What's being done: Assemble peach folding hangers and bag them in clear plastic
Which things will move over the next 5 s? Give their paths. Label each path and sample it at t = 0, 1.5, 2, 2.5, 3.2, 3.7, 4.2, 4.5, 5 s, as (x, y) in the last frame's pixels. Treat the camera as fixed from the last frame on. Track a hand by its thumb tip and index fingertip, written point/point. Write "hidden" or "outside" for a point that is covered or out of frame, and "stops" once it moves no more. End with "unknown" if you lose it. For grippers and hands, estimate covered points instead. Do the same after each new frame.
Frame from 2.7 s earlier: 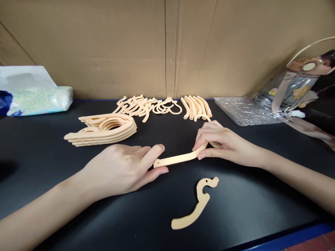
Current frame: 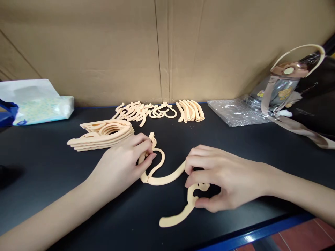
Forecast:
peach folding hanger: (156, 176) (144, 147) (145, 147) (146, 148) (146, 149) stops
peach notched hanger end piece: (191, 204) (189, 156) (190, 154) (190, 160) (191, 166) (190, 164) (191, 165) (191, 164) (193, 167)
left hand: (153, 152)/(151, 155) (176, 160)/(178, 161) (175, 164)/(178, 156) (174, 163)/(180, 158) (177, 166)/(184, 158) (177, 167)/(185, 158) (179, 168)/(185, 164) (178, 168)/(186, 162) (178, 168)/(186, 165)
right hand: (195, 203)/(190, 190) (191, 160)/(191, 162) (192, 154)/(194, 157) (193, 166)/(195, 166) (195, 178)/(198, 180) (193, 172)/(192, 171) (195, 174)/(195, 174) (196, 172)/(194, 171) (197, 176)/(196, 174)

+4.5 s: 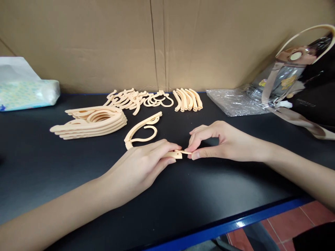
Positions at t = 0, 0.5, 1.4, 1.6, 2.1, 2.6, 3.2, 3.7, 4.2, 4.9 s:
peach folding hanger: (140, 138) (140, 138) (153, 154) (150, 159) (153, 160) (154, 160) (167, 160) (176, 159) (192, 166) (184, 147)
peach notched hanger end piece: (186, 153) (188, 156) (188, 149) (186, 157) (189, 160) (179, 165) (184, 150) (183, 142) (179, 152) (173, 137)
left hand: (172, 157)/(181, 152) (172, 157)/(181, 155) (163, 143)/(164, 123) (159, 140)/(162, 126) (162, 143)/(161, 131) (161, 141)/(159, 131) (151, 139)/(167, 136) (159, 143)/(170, 135) (177, 183)/(186, 138) (174, 161)/(174, 133)
right hand: (191, 161)/(188, 160) (192, 165)/(191, 163) (199, 157)/(196, 170) (198, 162)/(205, 178) (188, 170)/(190, 160) (192, 185)/(175, 163) (198, 149)/(175, 154) (193, 135)/(187, 134) (187, 144)/(178, 139) (188, 134)/(178, 136)

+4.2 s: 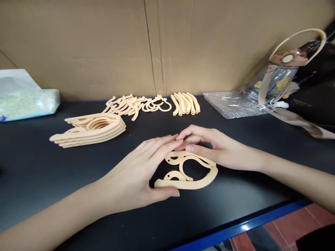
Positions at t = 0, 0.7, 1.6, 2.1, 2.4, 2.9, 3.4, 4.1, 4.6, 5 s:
peach folding hanger: (190, 171) (182, 152) (174, 147) (138, 136) (118, 130) (89, 122) (90, 122) (89, 122) (89, 122) (86, 124)
peach notched hanger end piece: (177, 158) (170, 143) (164, 138) hidden hidden hidden hidden hidden hidden hidden
left hand: (176, 189)/(183, 143) (172, 167)/(172, 138) (164, 156)/(166, 130) unknown
right hand: (184, 149)/(176, 144) (185, 139)/(175, 141) (186, 131)/(178, 133) (182, 142)/(178, 142) (182, 142)/(179, 143) (180, 144)/(179, 146) stops

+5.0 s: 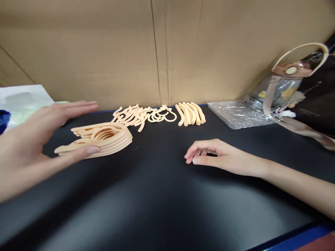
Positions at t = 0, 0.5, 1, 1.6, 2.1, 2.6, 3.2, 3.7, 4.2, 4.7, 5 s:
peach notched hanger end piece: hidden hidden (139, 124) (165, 139) (176, 163) (175, 176) stops
peach notched hanger end piece: hidden hidden hidden hidden hidden (144, 113) (148, 104) (175, 156) stops
peach hanger hook: hidden hidden hidden hidden hidden hidden hidden hidden hidden (155, 114) (166, 122)
right hand: (190, 160)/(187, 162) (172, 148)/(172, 150) (138, 124)/(144, 126) (179, 142)/(182, 145) (179, 151)/(186, 153) (149, 108)/(146, 107) (154, 95)/(156, 98) (181, 142)/(182, 144) (156, 118)/(159, 121) (157, 109)/(159, 112) (172, 124)/(176, 128)

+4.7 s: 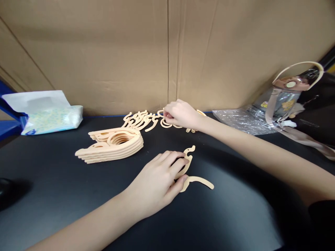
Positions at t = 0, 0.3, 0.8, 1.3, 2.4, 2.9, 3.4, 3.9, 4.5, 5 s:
peach notched hanger end piece: (192, 179) (192, 179) (192, 179) (192, 179) (193, 209) stops
peach notched hanger end piece: (187, 161) (187, 161) (187, 161) (187, 161) (199, 189) (202, 190) stops
peach hanger hook: (165, 120) (179, 128) (188, 167) (190, 171) (187, 198) (185, 190) (181, 190) (195, 147) (190, 152) (186, 163)
peach curved hanger arm: hidden hidden hidden (195, 118) (177, 151) (182, 152) (181, 154) (187, 158) (186, 167) (187, 164)
peach curved hanger arm: hidden hidden hidden (199, 119) (178, 147) (185, 148) stops
left hand: (185, 175)/(190, 168) (184, 174)/(190, 166) (184, 171)/(188, 167) (185, 172)/(188, 172) (186, 184)/(197, 180) (173, 157)/(175, 154) (173, 157)/(173, 154) (173, 156)/(174, 153) (174, 156)/(174, 154) (183, 164)/(185, 149)
right hand: (168, 115)/(168, 118) (185, 130)/(187, 134) (193, 162)/(194, 161) (193, 116)/(196, 111) (187, 151)/(182, 143) (200, 169)/(192, 167) (193, 177)/(188, 176) (201, 151)/(205, 153) (195, 172)/(196, 163) (197, 162)/(196, 161)

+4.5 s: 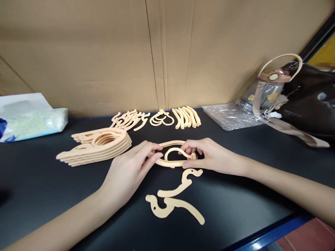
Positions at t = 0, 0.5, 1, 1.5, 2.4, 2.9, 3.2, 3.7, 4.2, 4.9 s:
peach hanger hook: (175, 149) (171, 159) (177, 143) (177, 140) (174, 144) (182, 140) (182, 140) (162, 137) (157, 138) (159, 140)
peach curved hanger arm: (172, 164) (171, 161) (162, 191) (160, 174) (161, 172) (161, 173) (160, 174) (144, 175) (133, 181) (136, 181)
peach curved hanger arm: (172, 143) (172, 143) (172, 143) (172, 143) (172, 143) (172, 143) (172, 143) (174, 143) (215, 140) (203, 139)
left hand: (159, 153)/(160, 152) (167, 160)/(169, 146) (179, 220)/(188, 217) (168, 174)/(173, 174) (173, 173)/(171, 178) (172, 173)/(171, 177) (174, 170)/(173, 172) (164, 158)/(162, 157) (160, 157)/(160, 153) (160, 152)/(162, 155)
right hand: (180, 168)/(182, 159) (182, 158)/(182, 157) (184, 147)/(180, 149) (181, 166)/(177, 158) (179, 167)/(177, 163) (178, 170)/(175, 169) (179, 170)/(176, 165) (185, 145)/(184, 142) (195, 118)/(193, 128) (186, 141)/(204, 153)

